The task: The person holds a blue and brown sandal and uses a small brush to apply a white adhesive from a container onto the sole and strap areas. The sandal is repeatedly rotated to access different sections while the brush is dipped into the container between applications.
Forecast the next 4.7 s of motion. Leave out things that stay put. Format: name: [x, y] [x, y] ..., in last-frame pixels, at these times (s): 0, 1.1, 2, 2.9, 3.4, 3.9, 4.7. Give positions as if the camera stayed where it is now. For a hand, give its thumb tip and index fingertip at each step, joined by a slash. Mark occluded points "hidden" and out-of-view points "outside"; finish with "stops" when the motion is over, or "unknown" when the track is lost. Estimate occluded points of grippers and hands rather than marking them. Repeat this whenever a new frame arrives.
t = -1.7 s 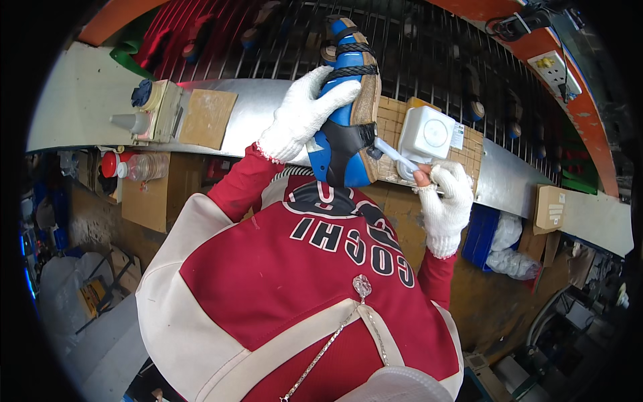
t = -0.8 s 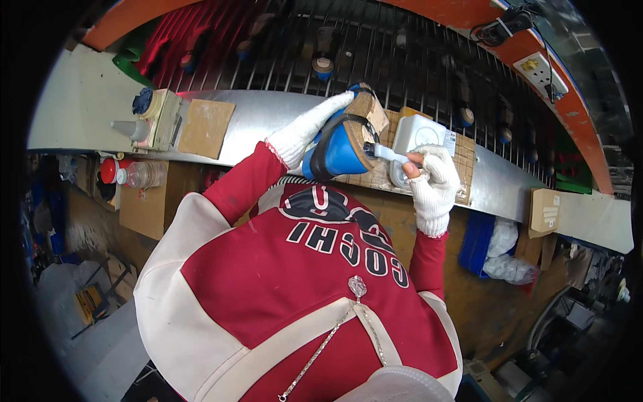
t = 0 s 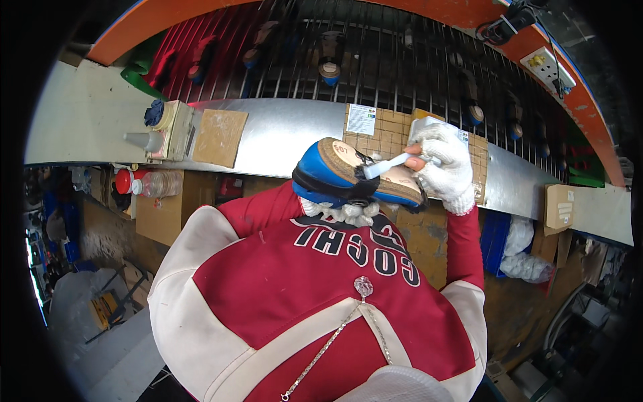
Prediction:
small light-blue glue brush: [386, 166] [388, 123] [457, 115] hidden hidden [457, 100] [425, 185]
sandal on blue last, braided straps: [357, 179] [357, 118] [381, 85] [402, 52] stops
sandal on blue last, braided straps: [471, 100] [471, 100] [471, 100] [471, 100] [468, 99] [421, 88] [288, 95]
left hand: [366, 157]/[381, 197] [336, 91]/[361, 98] [347, 73]/[356, 74] [313, 80]/[313, 82] [329, 80]/[327, 81] [383, 105]/[397, 117] [291, 114]/[264, 75]
right hand: [405, 164]/[410, 152] [408, 144]/[417, 142] [403, 114]/[419, 117] [439, 93]/[443, 88] [466, 102]/[469, 99] [439, 131]/[434, 130] [430, 201]/[435, 201]

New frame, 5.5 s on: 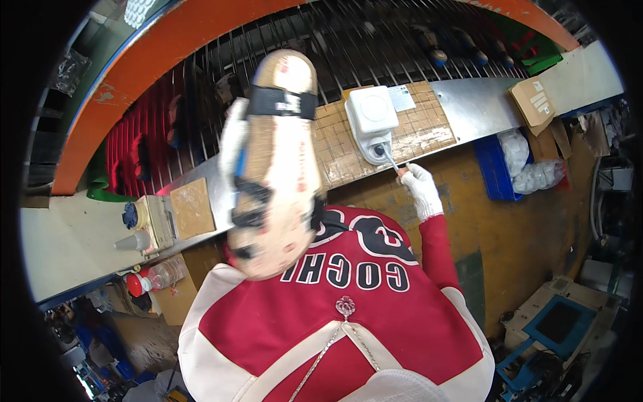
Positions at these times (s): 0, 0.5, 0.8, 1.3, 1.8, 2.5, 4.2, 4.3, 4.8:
small light-blue glue brush: [391, 160] [367, 135] [364, 106] [369, 99] [363, 114] [367, 112] [352, 128] [353, 130] [351, 145]
sandal on blue last, braided straps: [276, 166] [297, 142] [290, 144] [272, 144] [270, 146] [280, 137] [250, 111] [250, 112] [260, 108]
left hand: [279, 148]/[249, 129] [326, 131]/[303, 118] [324, 143]/[314, 127] [318, 140]/[312, 126] [310, 139]/[307, 122] [311, 131]/[314, 116] [287, 113]/[271, 97] [286, 114]/[270, 97] [288, 109]/[265, 88]
right hand: [399, 169]/[398, 171] [387, 156]/[395, 146] [384, 131]/[391, 121] [392, 116]/[401, 102] [393, 126]/[399, 109] [399, 124]/[407, 108] [372, 141]/[379, 130] [372, 143]/[379, 132] [367, 163]/[369, 161]

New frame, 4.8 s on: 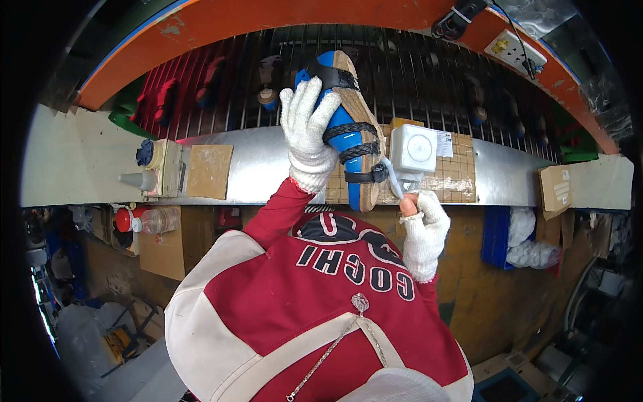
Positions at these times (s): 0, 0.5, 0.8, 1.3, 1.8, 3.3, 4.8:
small light-blue glue brush: [393, 179] [397, 169] [399, 186] [398, 171] [400, 166] [405, 149] [412, 194]
sandal on blue last, braided straps: [349, 129] [350, 129] [350, 129] [352, 129] [354, 129] [378, 168] [333, 172]
left hand: [348, 121]/[339, 95] [347, 123]/[340, 95] [345, 126]/[339, 96] [345, 126]/[342, 96] [344, 131]/[342, 98] [366, 217]/[386, 178] [304, 143]/[325, 147]
right hand: [401, 201]/[402, 199] [404, 191]/[410, 185] [405, 204]/[411, 199] [406, 192]/[413, 187] [406, 190]/[412, 186] [412, 162]/[419, 149] [422, 206]/[421, 207]

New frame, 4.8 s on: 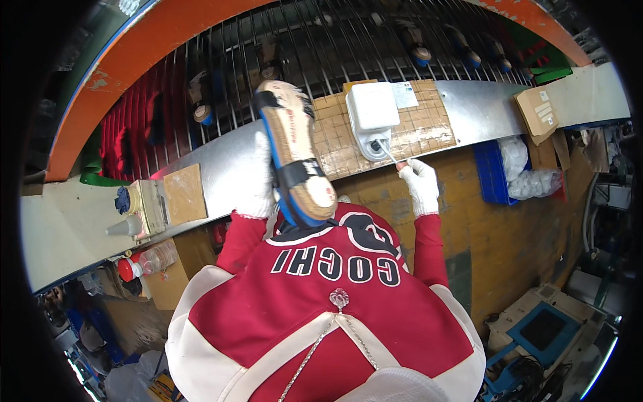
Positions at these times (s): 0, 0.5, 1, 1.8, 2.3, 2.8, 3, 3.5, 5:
small light-blue glue brush: [388, 154] [361, 122] [338, 88] [359, 100] [363, 130] [364, 155] [365, 77] [352, 157] [347, 145]
sandal on blue last, braided straps: [294, 156] [327, 140] [313, 143] [319, 133] [320, 120] [312, 114] [321, 121] [285, 128] [327, 162]
left hand: [255, 138]/[281, 134] [310, 141]/[313, 117] [299, 149]/[303, 118] [296, 114]/[317, 102] [295, 97]/[316, 91] [285, 90]/[308, 83] [289, 101]/[312, 86] [259, 111]/[270, 101] [354, 155]/[363, 128]
right hand: [401, 163]/[401, 165] [378, 143]/[387, 133] [361, 110]/[367, 96] [378, 117]/[386, 102] [380, 143]/[388, 129] [384, 153]/[392, 141] [382, 105]/[390, 96] [371, 167]/[377, 159] [364, 145]/[364, 129]

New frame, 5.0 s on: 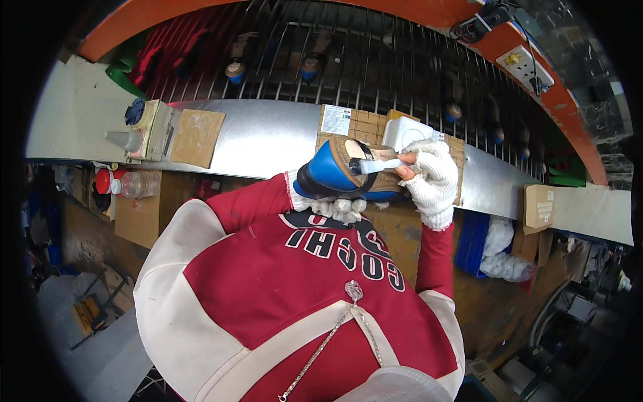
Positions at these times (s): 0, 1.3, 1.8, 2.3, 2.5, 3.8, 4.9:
small light-blue glue brush: [380, 165] [394, 158] [391, 150] [438, 106] [420, 137] hidden [454, 108]
sandal on blue last, braided straps: [350, 171] [363, 135] [362, 126] [357, 119] [361, 113] [288, 54] [288, 54]
sandal on blue last, black straps: [494, 121] [494, 121] [494, 121] [494, 121] [494, 121] [418, 115] [398, 115]
left hand: [378, 176]/[394, 157] [356, 112]/[370, 109] [358, 108]/[365, 103] [333, 90]/[363, 105] [339, 79]/[359, 93] [281, 80]/[290, 89] [367, 106]/[374, 102]
right hand: [393, 172]/[400, 158] [402, 181]/[410, 177] [401, 168]/[411, 164] [426, 128]/[418, 131] [393, 143]/[392, 145] [401, 101]/[408, 97] [425, 124]/[428, 129]

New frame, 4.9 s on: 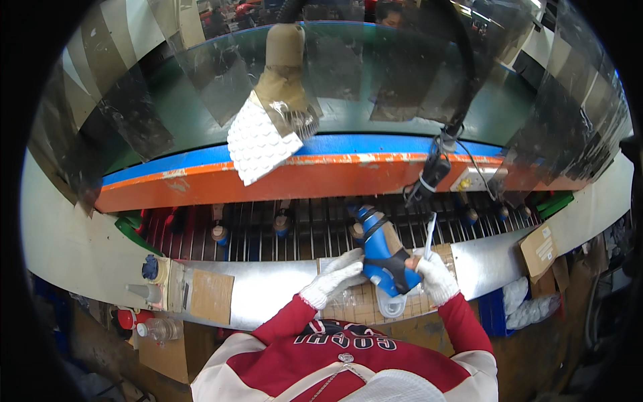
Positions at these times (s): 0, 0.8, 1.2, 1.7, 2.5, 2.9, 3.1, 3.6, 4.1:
small light-blue glue brush: [430, 235] [408, 319] [401, 306] [401, 313] [395, 321] [389, 295] [388, 285] [383, 303] [381, 324]
sandal on blue last, black straps: [385, 251] [276, 288] [243, 289] [300, 320] [369, 306] [358, 314] [353, 312] [350, 310] [351, 298]
left hand: [356, 265]/[361, 252] [258, 284]/[254, 265] [258, 278]/[253, 261] [290, 272]/[276, 253] [367, 320]/[366, 324] [353, 331]/[340, 300] [348, 330]/[336, 302] [345, 326]/[334, 298] [350, 310]/[346, 315]
right hand: [408, 261]/[412, 263] [414, 330]/[417, 329] [406, 315]/[410, 315] [409, 321]/[406, 322] [403, 338]/[408, 330] [403, 314]/[410, 305] [405, 303]/[411, 295] [402, 311]/[408, 303] [399, 330]/[406, 321]

